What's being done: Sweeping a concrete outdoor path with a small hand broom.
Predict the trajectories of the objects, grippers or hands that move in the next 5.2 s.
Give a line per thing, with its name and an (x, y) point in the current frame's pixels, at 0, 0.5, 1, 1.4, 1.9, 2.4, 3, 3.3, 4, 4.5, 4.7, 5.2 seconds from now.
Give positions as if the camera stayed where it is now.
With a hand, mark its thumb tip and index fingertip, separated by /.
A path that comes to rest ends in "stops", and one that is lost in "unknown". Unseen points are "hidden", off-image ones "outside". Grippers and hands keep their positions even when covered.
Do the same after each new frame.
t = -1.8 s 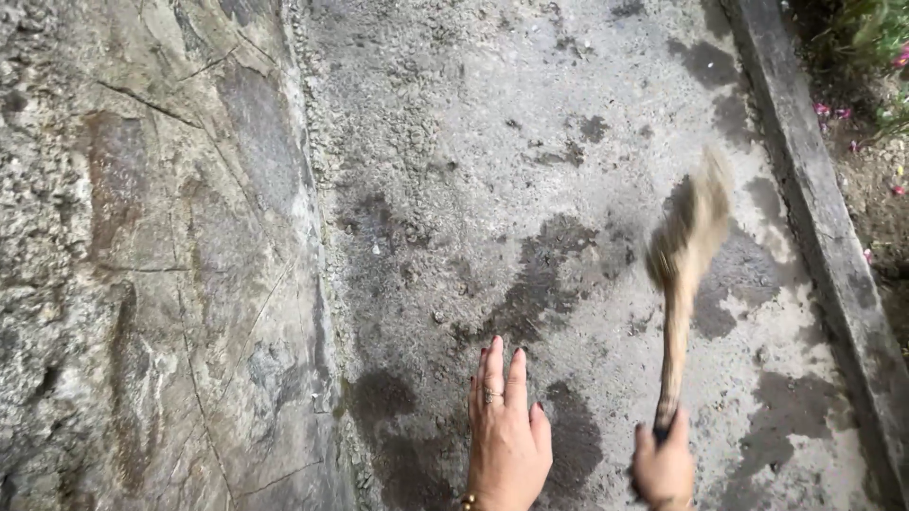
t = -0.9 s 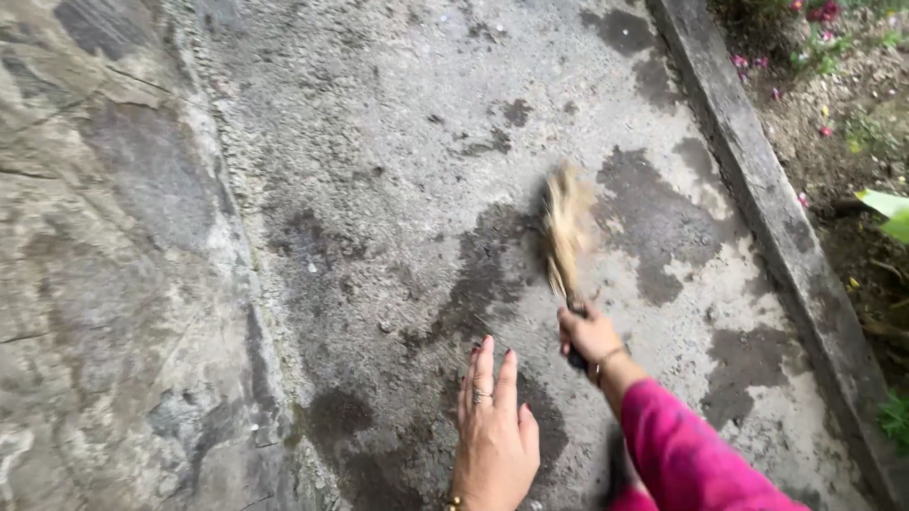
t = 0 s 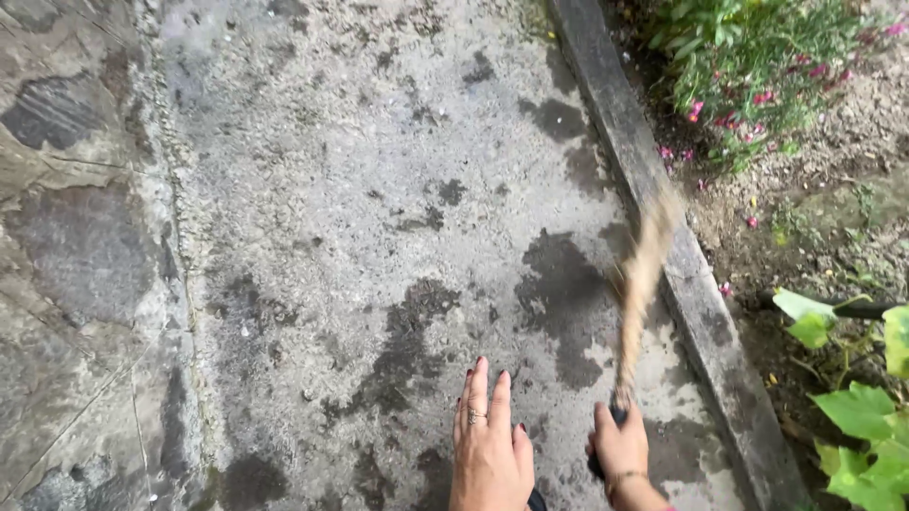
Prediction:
small straw hand broom: (635, 315) (614, 231) (568, 146) (558, 207) (493, 282) (536, 101) (511, 97) (465, 270) (411, 227) (331, 287) (370, 178) (315, 259)
left hand: (518, 429)/(498, 376) (540, 373)/(521, 329) (527, 281)/(511, 243) (542, 256)/(520, 219) (583, 221)/(544, 192) (582, 241)/(545, 219) (570, 234)/(530, 215) (547, 233)/(507, 213) (433, 246)/(397, 226) (377, 245)/(347, 229) (354, 247)/(322, 233) (326, 201)/(292, 187)
right hand: (599, 404)/(606, 406) (608, 320)/(612, 320) (580, 210)/(580, 215) (548, 238)/(553, 248) (631, 309)/(612, 292) (606, 180)/(597, 150) (567, 177)/(559, 151) (544, 269)/(533, 260) (484, 232)/(478, 227) (423, 284)/(407, 267) (434, 199)/(441, 200) (394, 260)/(386, 251)

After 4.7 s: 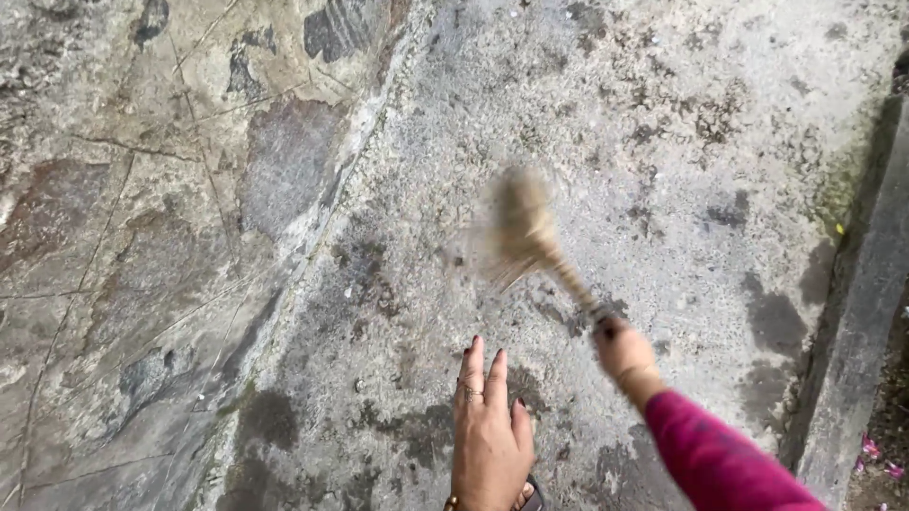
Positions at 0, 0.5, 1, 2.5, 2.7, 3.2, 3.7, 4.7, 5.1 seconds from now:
small straw hand broom: (551, 258) (450, 303) (497, 196) (506, 148) (635, 103) (612, 134) (615, 161) (692, 111) (618, 239)
left hand: (517, 401)/(495, 352) (528, 342)/(503, 293) (533, 261)/(511, 217) (464, 136)/(463, 95) (474, 133)/(473, 97) (555, 78)/(555, 43) (638, 60)/(653, 22) (640, 27)/(667, 8) (648, 22)/(673, 6)
right hand: (597, 331)/(601, 332) (520, 367)/(518, 347) (549, 302)/(558, 271) (538, 214)/(543, 201) (600, 177)/(623, 169) (641, 204)/(650, 195) (658, 224)/(655, 213) (613, 145)/(623, 163) (570, 216)/(557, 226)

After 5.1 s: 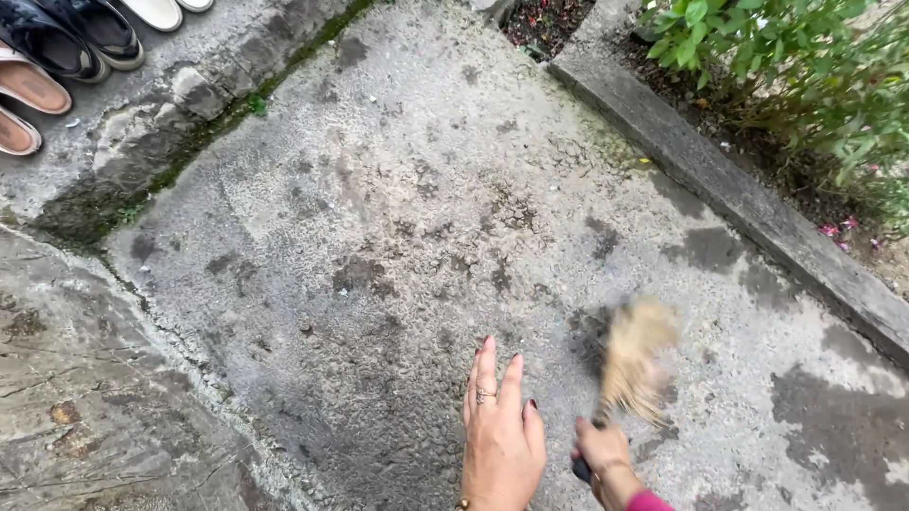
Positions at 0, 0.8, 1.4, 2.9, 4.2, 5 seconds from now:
small straw hand broom: (618, 383) (563, 287) (594, 277) (631, 179) (534, 202) (475, 321)
left hand: (529, 403)/(513, 359) (537, 385)/(525, 342) (578, 369)/(565, 329) (615, 292)/(600, 261) (638, 277)/(602, 257) (604, 294)/(570, 280)
right hand: (579, 419)/(581, 434) (564, 352)/(577, 353) (592, 342)/(605, 339) (641, 274)/(655, 252) (652, 270)/(632, 235) (567, 318)/(543, 302)

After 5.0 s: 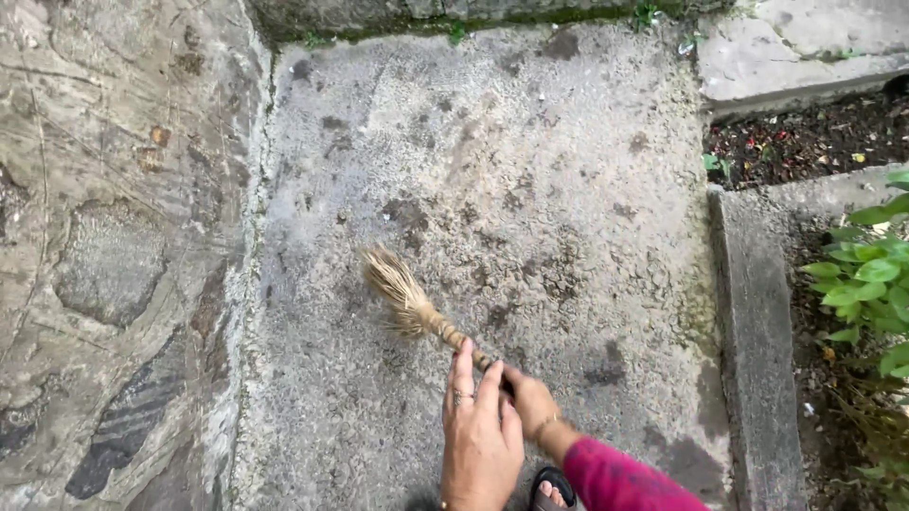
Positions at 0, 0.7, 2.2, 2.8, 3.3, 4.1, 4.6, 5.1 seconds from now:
small straw hand broom: (438, 324) (374, 281) (427, 131) (406, 86) (410, 108) (645, 97) (629, 144) (637, 195)
left hand: (506, 399)/(496, 364) (388, 332)/(382, 303) (290, 188)/(282, 166) (264, 118)/(263, 101) (329, 80)/(334, 61) (499, 81)/(505, 58) (564, 85)/(573, 66) (593, 84)/(604, 63)
right hand: (502, 390)/(498, 362) (426, 334)/(424, 325) (428, 186)/(440, 174) (410, 130)/(424, 128) (432, 167)/(441, 151) (615, 157)/(632, 153) (647, 209)/(651, 201) (675, 255)/(672, 245)

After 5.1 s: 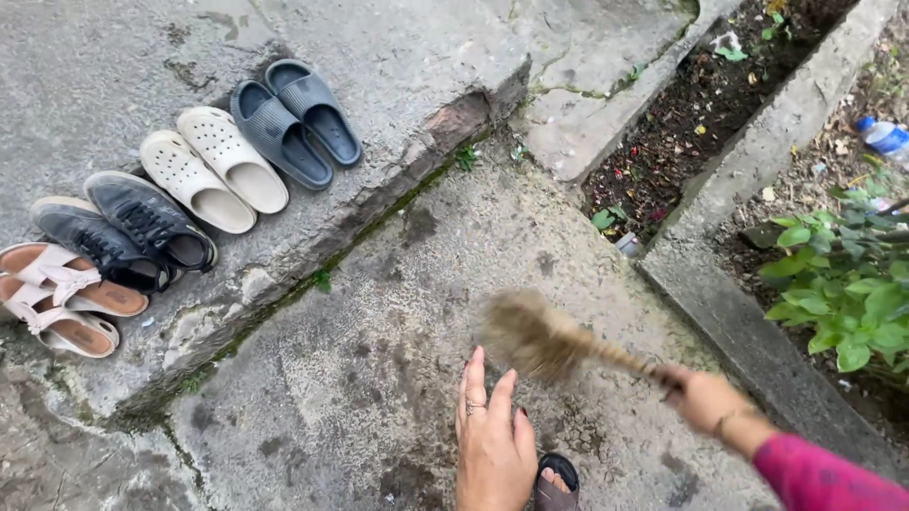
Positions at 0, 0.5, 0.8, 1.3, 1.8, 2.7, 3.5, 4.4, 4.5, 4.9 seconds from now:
small straw hand broom: (589, 345) (594, 351) (670, 229) (601, 189) (403, 55) outside outside outside outside outside
left hand: (518, 412)/(510, 376) (559, 413)/(551, 375) (549, 414)/(543, 373) (530, 415)/(523, 359) (400, 430)/(334, 308) (135, 52)/outside (388, 34)/(335, 2) (421, 36)/(381, 24) (435, 22)/(390, 8) outside
right hand: (668, 397)/(654, 378) (700, 417)/(675, 393) (694, 347)/(702, 313) (771, 420)/(727, 325) (732, 342)/(646, 241) outside outside outside outside outside

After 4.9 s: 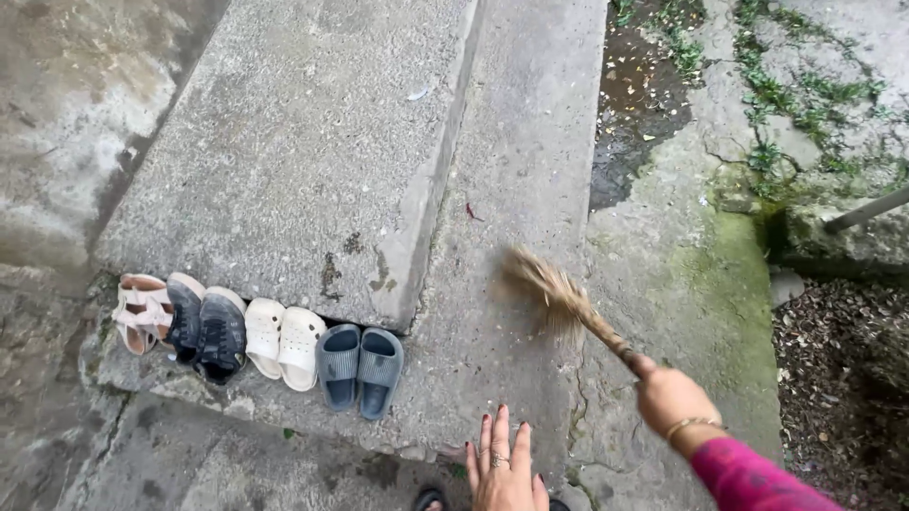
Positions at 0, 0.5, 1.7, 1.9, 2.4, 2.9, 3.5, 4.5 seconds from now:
small straw hand broom: (585, 312) (573, 284) (510, 306) (539, 232) (590, 243) (605, 270) (567, 253) (514, 251)
left hand: (537, 484)/(521, 427) (523, 444)/(505, 395) (543, 351)/(512, 330) (548, 346)/(519, 322) (566, 322)/(538, 296) (580, 303)/(552, 274) (570, 290)/(541, 262) (568, 281)/(539, 252)
right hand: (646, 378)/(643, 372) (632, 349)/(623, 339) (576, 336)/(566, 318) (567, 271)/(566, 248) (651, 284)/(642, 263) (680, 314)/(671, 295) (624, 290)/(618, 275) (562, 274)/(556, 261)

